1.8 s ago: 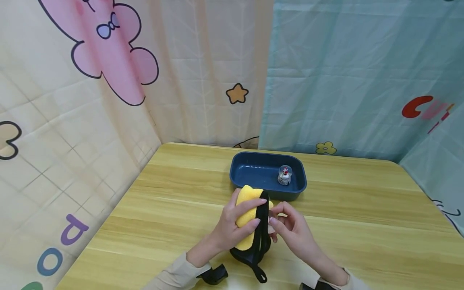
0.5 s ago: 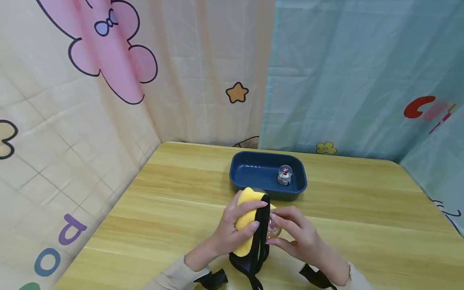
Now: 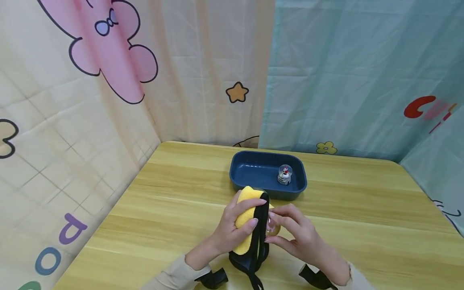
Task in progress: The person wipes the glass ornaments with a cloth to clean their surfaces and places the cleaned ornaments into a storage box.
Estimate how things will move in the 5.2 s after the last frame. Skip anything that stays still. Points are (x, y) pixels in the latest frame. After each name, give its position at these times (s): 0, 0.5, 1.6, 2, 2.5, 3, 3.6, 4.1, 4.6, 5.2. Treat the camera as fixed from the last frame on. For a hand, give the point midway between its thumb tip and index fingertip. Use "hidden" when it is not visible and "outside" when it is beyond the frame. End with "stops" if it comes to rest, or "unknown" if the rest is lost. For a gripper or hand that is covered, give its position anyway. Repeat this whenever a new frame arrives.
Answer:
right hand: (266, 230) (267, 226) (268, 215) (267, 215) (265, 220) (268, 227) (265, 226) (266, 220) (268, 216) (265, 212)

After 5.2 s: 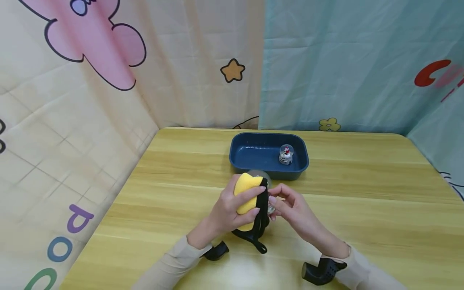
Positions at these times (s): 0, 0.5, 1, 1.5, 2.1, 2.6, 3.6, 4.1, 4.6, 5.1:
yellow and black cloth: (251, 206) (246, 206) (247, 211) (241, 208) (232, 197) (231, 197) (229, 196) (229, 197) (221, 188) (220, 187)
small snow globe with pink base: (270, 206) (267, 205) (266, 209) (261, 207) (264, 188) (267, 153) (261, 156) stops
large snow globe with lilac base: (260, 178) (260, 178) (260, 178) (260, 178) (260, 178) (260, 178) (260, 178) (260, 178) (260, 178) (246, 190)
left hand: (259, 199) (254, 197) (254, 198) (249, 193) (233, 181) (232, 180) (232, 179) (232, 178) (222, 169) (221, 168)
right hand: (266, 199) (264, 203) (263, 215) (257, 212) (271, 186) (267, 148) (261, 150) (274, 151) (279, 186) (260, 192)

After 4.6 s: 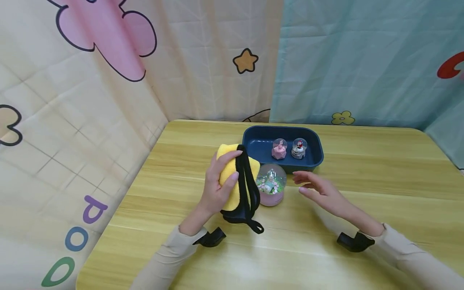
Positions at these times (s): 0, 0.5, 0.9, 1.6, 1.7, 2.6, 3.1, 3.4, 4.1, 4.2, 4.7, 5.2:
yellow and black cloth: (239, 183) (238, 182) (240, 182) (246, 184) (246, 184) (246, 192) (243, 190) (247, 189) (254, 193) (253, 193) (255, 190) (258, 195)
large snow globe with lilac base: (271, 185) (270, 185) (271, 184) (287, 190) (289, 188) (274, 192) (279, 187) (280, 188) (281, 190) (281, 190) (291, 183) (291, 178)
left hand: (239, 163) (238, 162) (241, 163) (249, 168) (249, 168) (255, 173) (248, 173) (254, 175) (267, 194) (267, 195) (269, 195) (270, 188)
right hand: (295, 182) (273, 187) (270, 179) (278, 189) (280, 187) (263, 191) (278, 184) (283, 180) (285, 176) (286, 177) (295, 189) (292, 202)

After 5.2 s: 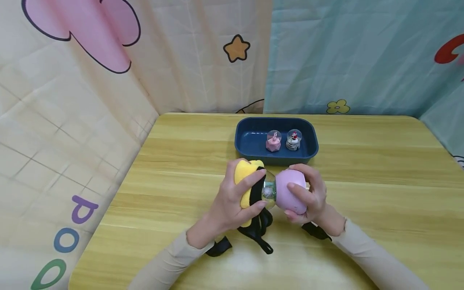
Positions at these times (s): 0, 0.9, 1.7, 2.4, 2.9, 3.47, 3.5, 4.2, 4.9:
yellow and black cloth: (251, 193) (256, 191) (256, 188) (248, 184) (245, 185) stops
large snow globe with lilac base: (280, 190) (285, 185) (279, 187) (274, 182) (274, 184) (274, 188) (274, 189) (273, 192) (275, 188)
left hand: (263, 186) (271, 201) (267, 198) (259, 185) stops
right hand: (286, 200) (296, 177) (280, 167) (276, 173) (279, 183) (280, 202) (280, 203) (278, 211) (280, 201)

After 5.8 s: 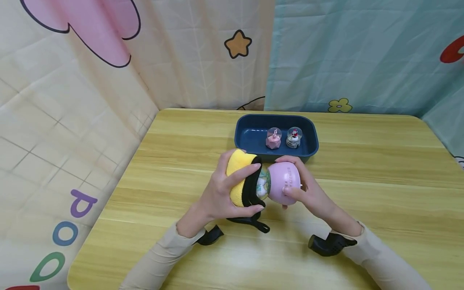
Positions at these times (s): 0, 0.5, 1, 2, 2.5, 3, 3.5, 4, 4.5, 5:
right hand: (278, 175) (277, 173) (278, 180) (279, 199) (277, 197) (275, 205) (277, 202) (277, 186) (280, 175) (279, 171)

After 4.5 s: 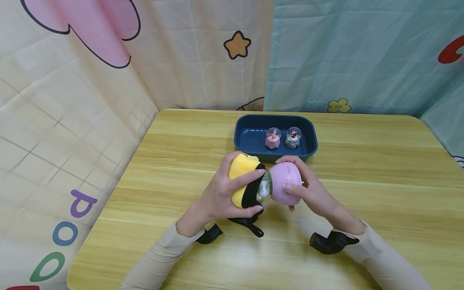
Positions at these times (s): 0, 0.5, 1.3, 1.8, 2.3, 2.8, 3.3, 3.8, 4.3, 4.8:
left hand: (261, 191) (260, 191) (256, 186) (256, 187) (256, 187) (259, 192) (259, 190) (261, 194) (263, 197) (264, 203)
right hand: (279, 175) (278, 171) (279, 182) (279, 204) (279, 204) (280, 192) (280, 186) (281, 175) (279, 169) (279, 174)

